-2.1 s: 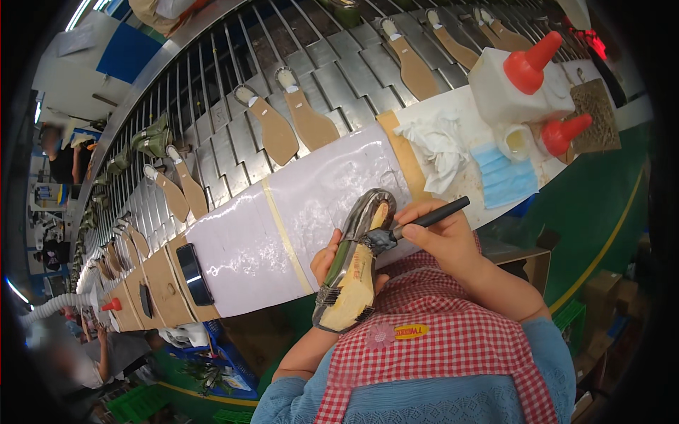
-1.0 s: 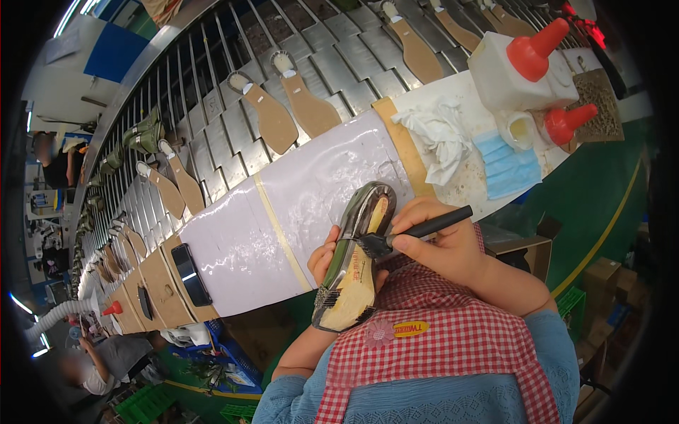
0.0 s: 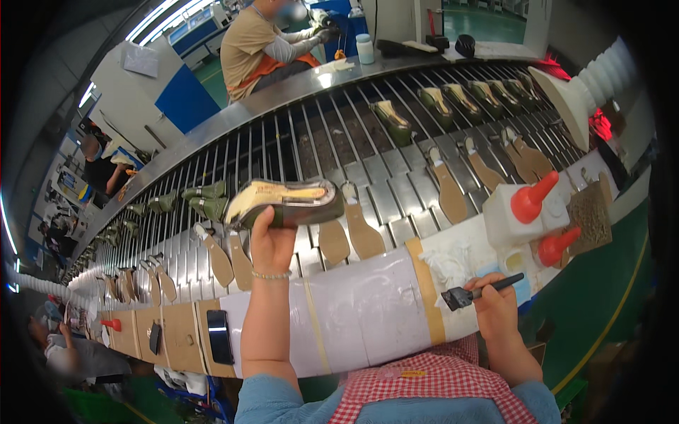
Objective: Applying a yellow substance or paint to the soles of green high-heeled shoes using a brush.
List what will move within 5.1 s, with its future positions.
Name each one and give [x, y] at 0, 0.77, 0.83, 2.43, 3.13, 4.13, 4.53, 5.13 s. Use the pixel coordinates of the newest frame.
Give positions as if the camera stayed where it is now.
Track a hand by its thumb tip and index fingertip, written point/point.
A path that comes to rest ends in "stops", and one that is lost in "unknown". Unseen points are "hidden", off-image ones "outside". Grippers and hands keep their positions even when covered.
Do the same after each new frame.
black-handled brush: [481, 290] [477, 260] [481, 261] [529, 257] [518, 268] [491, 331] [427, 365] [427, 378]
green high-heeled shoe: [282, 204] [328, 141] stops
green high-heeled shoe: [209, 208] [209, 208] [209, 208] [321, 318] [309, 330] [388, 343] stops
left hand: [270, 209]/[269, 191] [285, 146]/[285, 145] [272, 150]/[274, 149] [319, 279]/[318, 262] [316, 329]/[309, 311] [397, 339]/[375, 323] [393, 340]/[375, 328] [392, 343]/[373, 330]
right hand: [484, 290]/[481, 283] [481, 260]/[478, 256] [485, 259]/[482, 255] [522, 263]/[527, 255] [515, 273]/[519, 265] [501, 331]/[497, 319] [419, 374]/[420, 362] [412, 384]/[417, 374]

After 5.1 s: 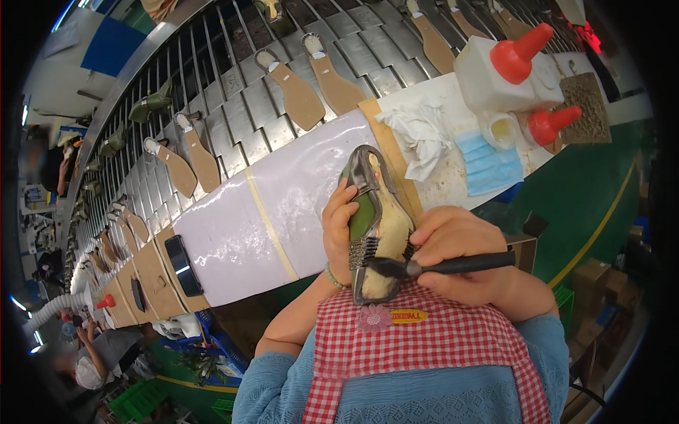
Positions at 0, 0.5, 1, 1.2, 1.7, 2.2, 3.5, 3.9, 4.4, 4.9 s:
black-handled brush: [440, 266] [469, 218] [429, 237] [427, 267] [425, 282] [479, 249] [511, 141] [469, 261] [397, 296] [397, 300]
green high-heeled shoe: [377, 225] [314, 208] [359, 229] [360, 234] [358, 242] [351, 237] [305, 229] [350, 231] [349, 241] [347, 245]
left hand: [382, 220]/[354, 204] [343, 225]/[323, 172] [344, 249]/[371, 212] [330, 264]/[374, 211] [322, 273]/[375, 216] [329, 257]/[362, 217] [252, 222]/[327, 196] [294, 209]/[368, 206] [299, 223]/[366, 220] [296, 228]/[364, 221]
right hand: [420, 277]/[426, 262] [470, 231]/[465, 205] [418, 247]/[424, 220] [401, 272]/[407, 253] [404, 292]/[412, 276] [468, 271]/[471, 238] [534, 147]/[524, 148] [470, 272]/[466, 246] [386, 315]/[384, 298] [379, 310]/[383, 294]

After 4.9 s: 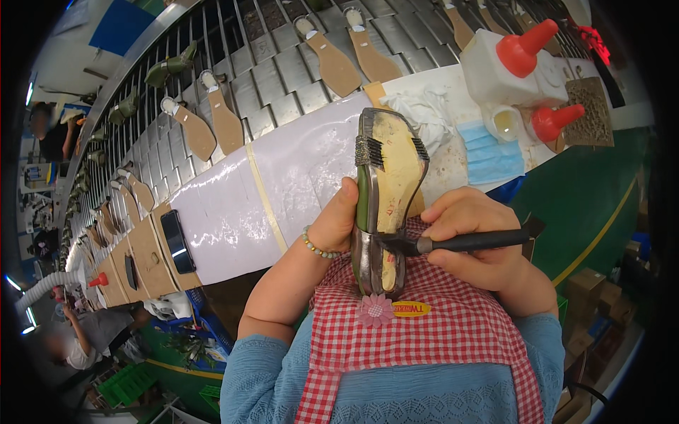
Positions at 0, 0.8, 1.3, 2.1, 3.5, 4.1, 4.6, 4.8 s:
black-handled brush: [451, 243] [479, 181] [398, 185] [390, 181] [444, 137] [441, 96] [430, 80] [449, 95]
green high-heeled shoe: [386, 199] [295, 185] [338, 225] [333, 230] [196, 79] [240, 12] [247, 10] [247, 10]
left hand: [339, 174]/[400, 180] [326, 210]/[296, 154] [347, 223]/[316, 215] [345, 227]/[311, 221] [155, 85]/[191, 58] [224, 11]/[229, 6] [177, 65]/[178, 58] [169, 73]/[162, 66]
right hand: [430, 257]/[438, 235] [475, 193]/[474, 167] [391, 195]/[391, 180] [375, 187]/[380, 175] [446, 138]/[445, 129] [445, 92]/[446, 94] [441, 78]/[435, 76] [456, 95]/[451, 87]

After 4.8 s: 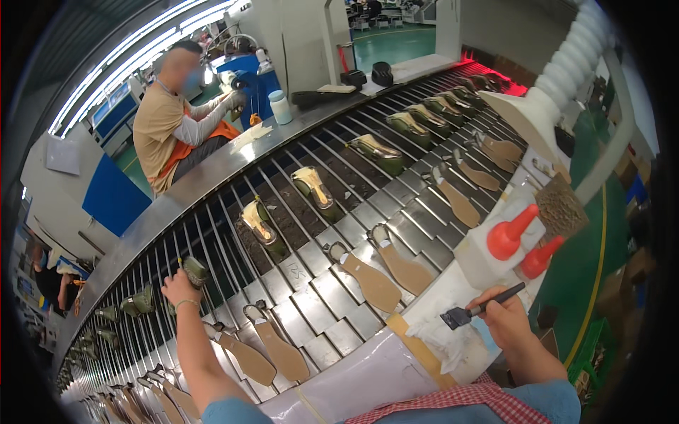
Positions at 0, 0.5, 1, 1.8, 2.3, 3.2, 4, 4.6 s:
black-handled brush: [482, 306] [537, 294] [511, 291] [521, 292] [516, 286] outside [483, 419] outside
green high-heeled shoe: [189, 278] [272, 383] [346, 416] outside outside outside outside outside
left hand: [193, 287]/[183, 277] [252, 378]/[245, 356] [367, 407]/[340, 394] [400, 417]/[359, 403] [409, 417]/[359, 400] [418, 420]/[383, 419] outside/[354, 407] outside/[419, 423]
right hand: [487, 305]/[481, 299] [532, 299]/[535, 290] [511, 297]/[514, 287] [525, 288]/[521, 286] [532, 284]/[525, 284] outside outside/[481, 409] outside

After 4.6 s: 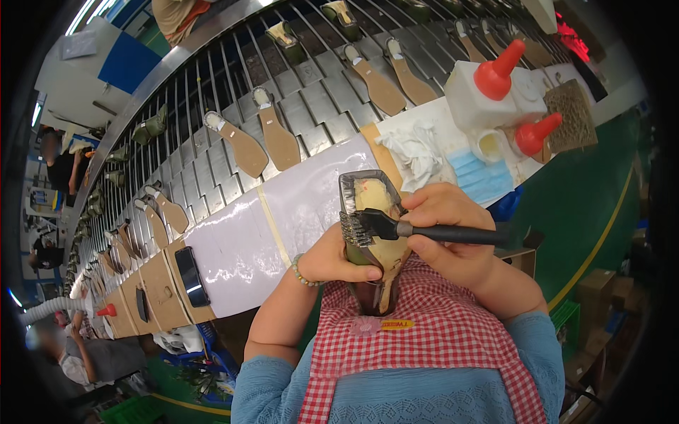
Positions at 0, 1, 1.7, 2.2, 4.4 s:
black-handled brush: [429, 231] [445, 248] [530, 158] [504, 155] [397, 310]
green high-heeled shoe: [373, 240] [377, 252] [354, 240] [312, 235] [340, 248]
left hand: [379, 275]/[393, 224] [377, 288]/[397, 241] [343, 254]/[359, 221] [276, 231]/[316, 213] [321, 233]/[345, 218]
right hand: [412, 237]/[419, 216] [425, 265]/[427, 247] [518, 164]/[525, 153] [500, 160]/[505, 152] [380, 321]/[382, 307]

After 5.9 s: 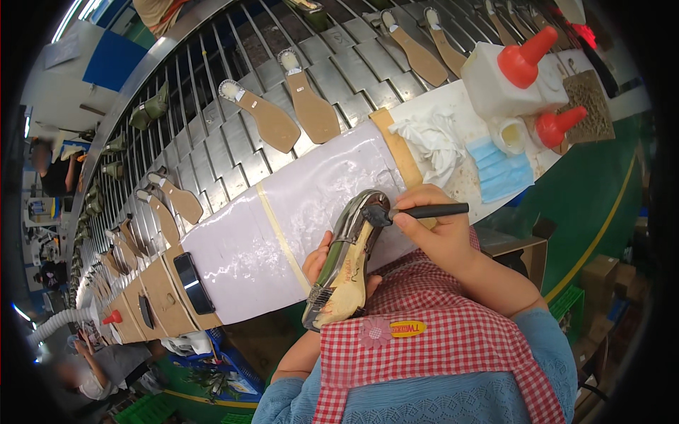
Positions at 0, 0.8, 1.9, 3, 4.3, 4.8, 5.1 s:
black-handled brush: [414, 213] [399, 236] [448, 144] [420, 108] [521, 150] [509, 151] [527, 154]
green high-heeled shoe: hidden [343, 263] [196, 50] [227, 49] stops
green high-heeled shoe: [149, 110] [149, 110] [149, 110] [146, 104] [232, 249] [243, 242] [224, 241]
right hand: [401, 221]/[403, 208] [388, 248]/[385, 236] [448, 143]/[448, 137] [419, 101]/[425, 101] [516, 157]/[524, 148] [507, 157]/[513, 147] [527, 154]/[526, 147]

